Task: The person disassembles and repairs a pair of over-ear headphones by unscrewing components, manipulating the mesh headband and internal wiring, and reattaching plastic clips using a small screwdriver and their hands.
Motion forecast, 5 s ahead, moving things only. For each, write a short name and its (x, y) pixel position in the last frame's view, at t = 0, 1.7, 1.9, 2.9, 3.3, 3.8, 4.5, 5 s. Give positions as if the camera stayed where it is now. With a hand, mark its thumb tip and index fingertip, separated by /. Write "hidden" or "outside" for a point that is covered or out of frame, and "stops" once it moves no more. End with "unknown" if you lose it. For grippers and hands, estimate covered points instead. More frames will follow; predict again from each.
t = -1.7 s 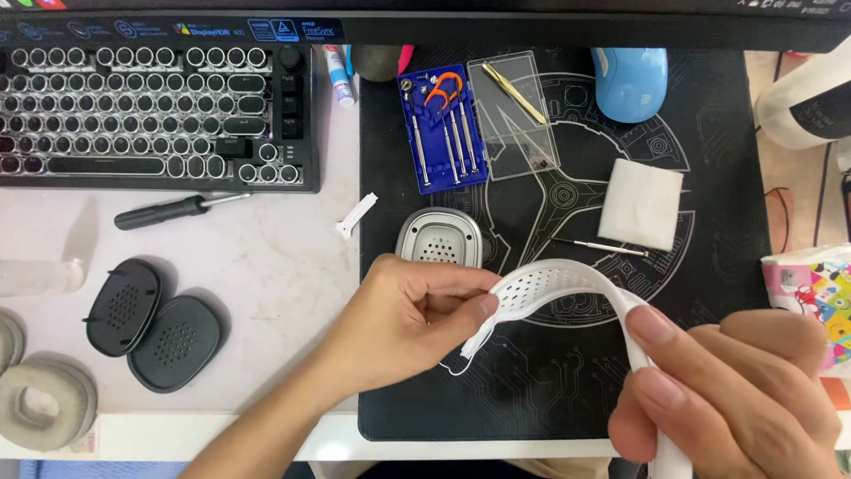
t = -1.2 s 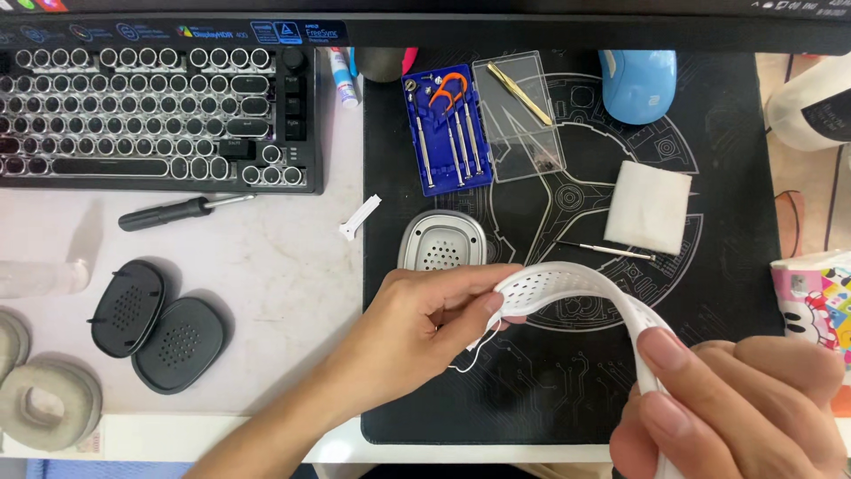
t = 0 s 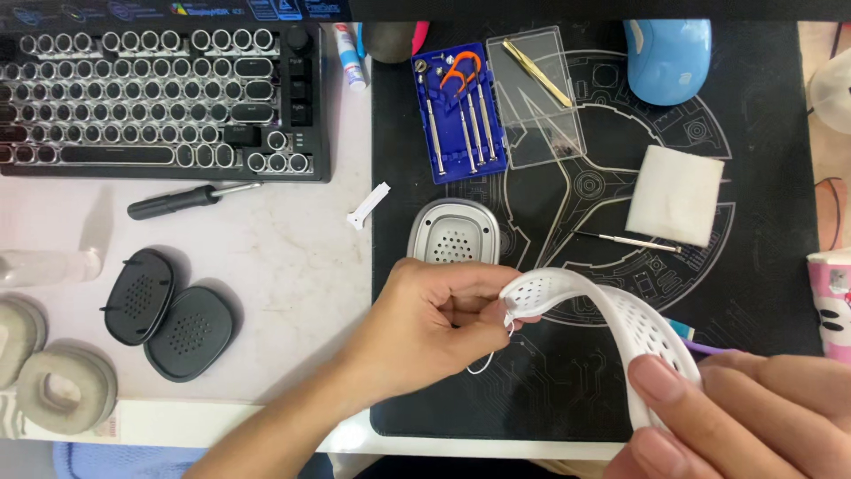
silver headphones with white mesh headband: (592, 295) (565, 350) (593, 354) (619, 349) (610, 362) (607, 332) (627, 370) outside
loose silver ear cup on a wire: (453, 239) (453, 239) (453, 239) (458, 261) (447, 228) (444, 199) (450, 216) (450, 216)
left hand: (514, 317)/(539, 296) (480, 294)/(498, 282) (490, 294)/(508, 271) (495, 352)/(545, 318) (512, 331)/(540, 297) (493, 295)/(530, 264) (323, 410)/(345, 402) outside

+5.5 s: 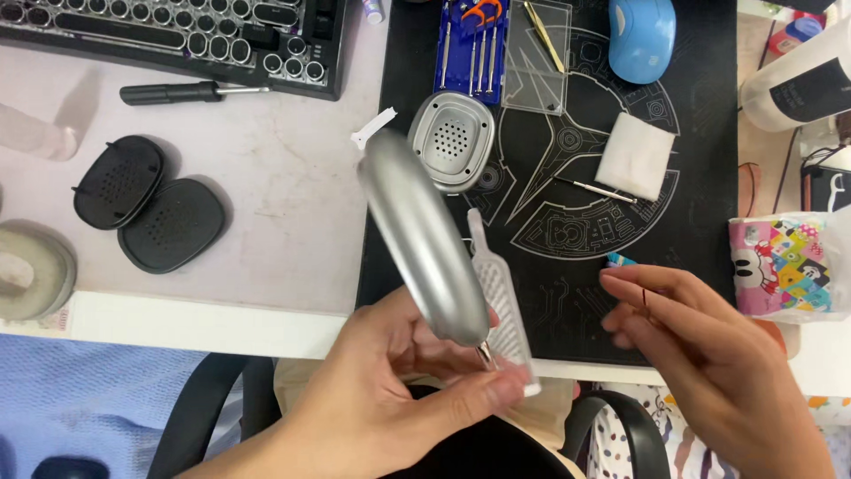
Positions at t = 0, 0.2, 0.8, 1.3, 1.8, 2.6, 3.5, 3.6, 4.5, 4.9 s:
silver headphones with white mesh headband: (492, 313) (440, 287) (423, 320) (421, 328) (434, 320) (498, 341) (491, 347) (491, 357) (487, 349) (487, 346)
small silver precision screwdriver: (645, 298) (616, 296) (534, 290) (512, 277) (499, 294) hidden (469, 294) (467, 299) stops
left hand: (514, 386)/(494, 329) (479, 409)/(479, 345) (462, 431)/(465, 366) (441, 456)/(464, 352) (464, 456)/(461, 400) (534, 440)/(552, 427) (517, 449)/(546, 415) (519, 453)/(541, 417) (515, 448)/(537, 406) (519, 444)/(538, 401)
right hand: (630, 328)/(599, 282) (614, 302)/(592, 263) (509, 299)/(503, 298) (483, 288)/(475, 289) (483, 289)/(475, 290) (450, 325)/(442, 320) (459, 285)/(447, 290) (456, 290)/(447, 300) (451, 299)/(449, 293) (456, 289)/(464, 298)

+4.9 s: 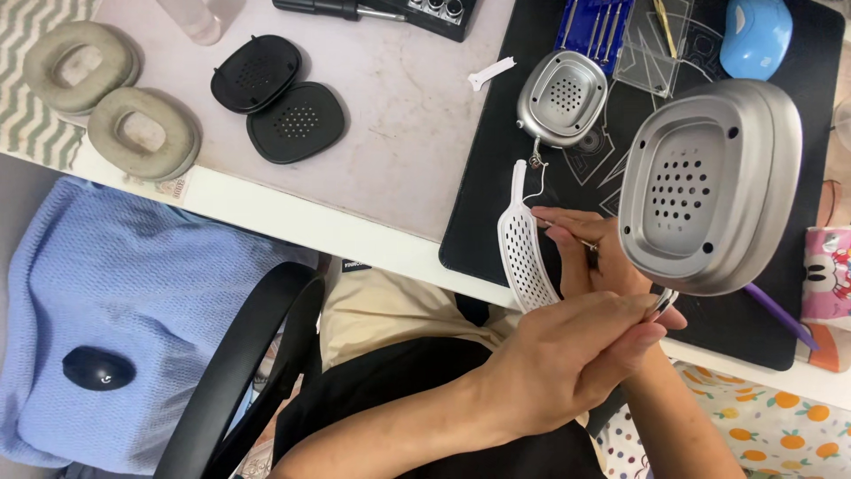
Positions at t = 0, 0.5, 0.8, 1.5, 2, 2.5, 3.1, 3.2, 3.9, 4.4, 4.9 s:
silver headphones with white mesh headband: (622, 253) (622, 251) (625, 249) (630, 240) (630, 204) (674, 160) (641, 227) (640, 233) (708, 220) (706, 200) (719, 197)
loose silver ear cup on a wire: (562, 97) (562, 97) (562, 97) (562, 97) (562, 97) (562, 97) (562, 97) (562, 97) (531, 123) (508, 175) (520, 171)
small silver precision screwdriver: (565, 233) (563, 230) (569, 227) (580, 214) (586, 206) (702, 304) (710, 291) (707, 299) (779, 279) (796, 225) (812, 218)
left hand: (649, 337)/(664, 309) (646, 337)/(659, 308) (647, 333)/(661, 304) (644, 327)/(660, 293) (643, 278)/(670, 274) (709, 113)/(725, 177) (607, 182)/(662, 149) (551, 192)/(611, 157) (547, 190)/(586, 157) (577, 217)/(603, 168) (633, 219)/(636, 214)
right hand: (561, 224)/(567, 234) (556, 220)/(554, 226) (554, 216)/(555, 221) (600, 204)/(589, 198) (566, 207)/(559, 194) (587, 363)/(652, 232) (628, 293)/(690, 253) (627, 301)/(690, 258) (691, 284)/(756, 235) (719, 242)/(749, 186) (720, 229)/(757, 179)

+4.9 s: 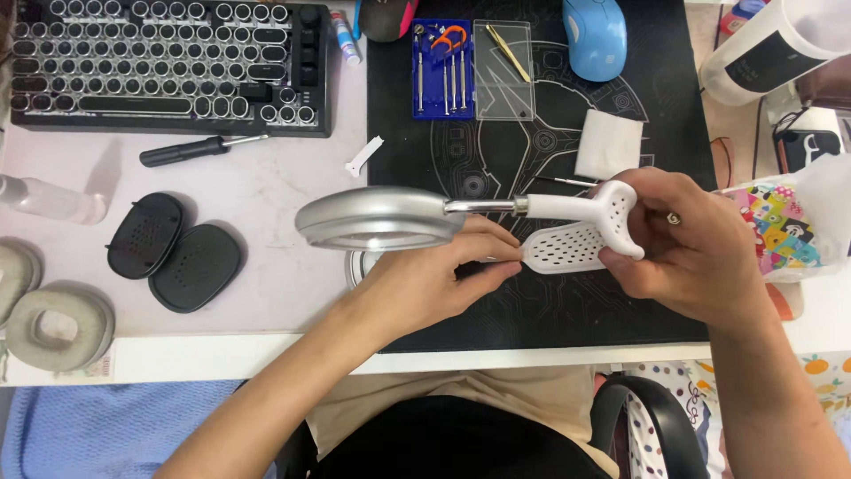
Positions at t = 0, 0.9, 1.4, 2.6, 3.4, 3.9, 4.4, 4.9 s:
silver headphones with white mesh headband: (585, 224) (576, 261) (557, 248) (536, 222) (546, 200) (553, 197) (559, 199) (553, 205)
small silver precision screwdriver: (672, 220) (672, 232) (636, 204) (600, 156) (620, 129) (638, 121) (653, 117) (639, 127)
left hand: (513, 271)/(520, 261) (515, 253)/(523, 243) (515, 256)/(517, 247) (516, 214)/(523, 211) (514, 224)/(534, 192) (498, 208)/(513, 202) (510, 212)/(522, 199) (517, 197)/(516, 185)
right hand: (602, 248)/(615, 195) (613, 261)/(599, 219) (590, 239)/(545, 207) (530, 195)/(526, 176) (532, 157)/(542, 143) (548, 148)/(556, 138) (567, 140)/(562, 133) (564, 151)/(554, 144)

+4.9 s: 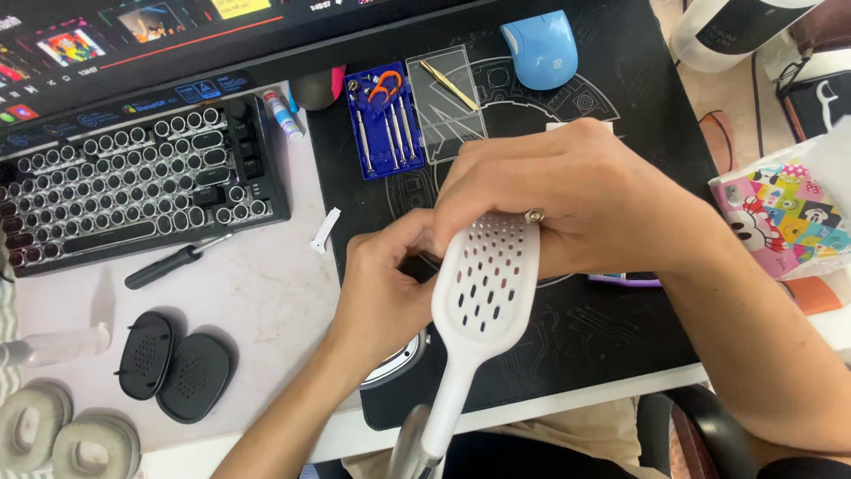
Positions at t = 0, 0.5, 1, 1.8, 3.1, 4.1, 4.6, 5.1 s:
silver headphones with white mesh headband: (485, 286) (470, 298) (464, 305) (454, 317) (464, 314) (460, 331) (465, 321) (463, 317)
small silver precision screwdriver: (533, 216) (513, 229) (505, 234) (495, 250) (508, 245) (495, 265) (502, 256) (504, 251)
left hand: (465, 259)/(458, 251) (463, 258)/(446, 259) (469, 269)/(458, 257) (458, 262)/(430, 286) (470, 273)/(457, 266) (466, 279)/(439, 298) (471, 279)/(449, 287) (435, 266)/(453, 268)
right hand: (454, 262)/(447, 250) (445, 266)/(435, 260) (449, 264)/(431, 265) (430, 282)/(424, 279) (445, 272)/(434, 279) (436, 297)/(422, 298) (439, 288)/(430, 290) (431, 283)/(427, 283)

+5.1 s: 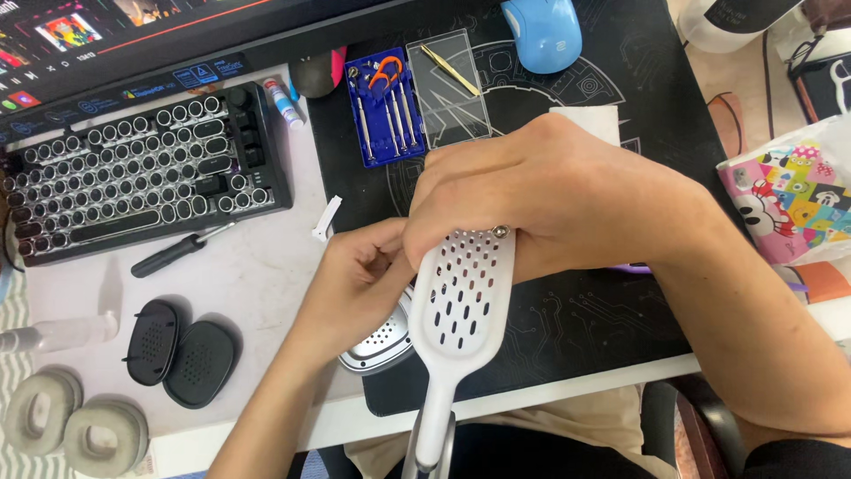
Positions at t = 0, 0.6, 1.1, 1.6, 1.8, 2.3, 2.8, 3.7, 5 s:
silver headphones with white mesh headband: (461, 301) (465, 299) (479, 302) (480, 298) (476, 299) (471, 304) (478, 302) (475, 311) (488, 301)
small silver precision screwdriver: (500, 232) (507, 229) (519, 230) (521, 225) (516, 226) (510, 232) (514, 230) (510, 240) (524, 230)
left hand: (435, 252)/(453, 254) (456, 279)/(455, 285) (463, 287)/(464, 280) (460, 280)/(471, 266) (454, 265)/(462, 256) (464, 254)/(439, 259) (452, 252)/(442, 262) (471, 259)/(451, 258) (312, 226)/(318, 217)
right hand: (426, 264)/(422, 265) (431, 265)/(426, 263) (448, 274)/(436, 271) (439, 268)/(437, 264) (440, 268)/(434, 265) (443, 269)/(431, 270) (445, 266)/(433, 264) (440, 266)/(437, 278) (442, 272)/(447, 270)

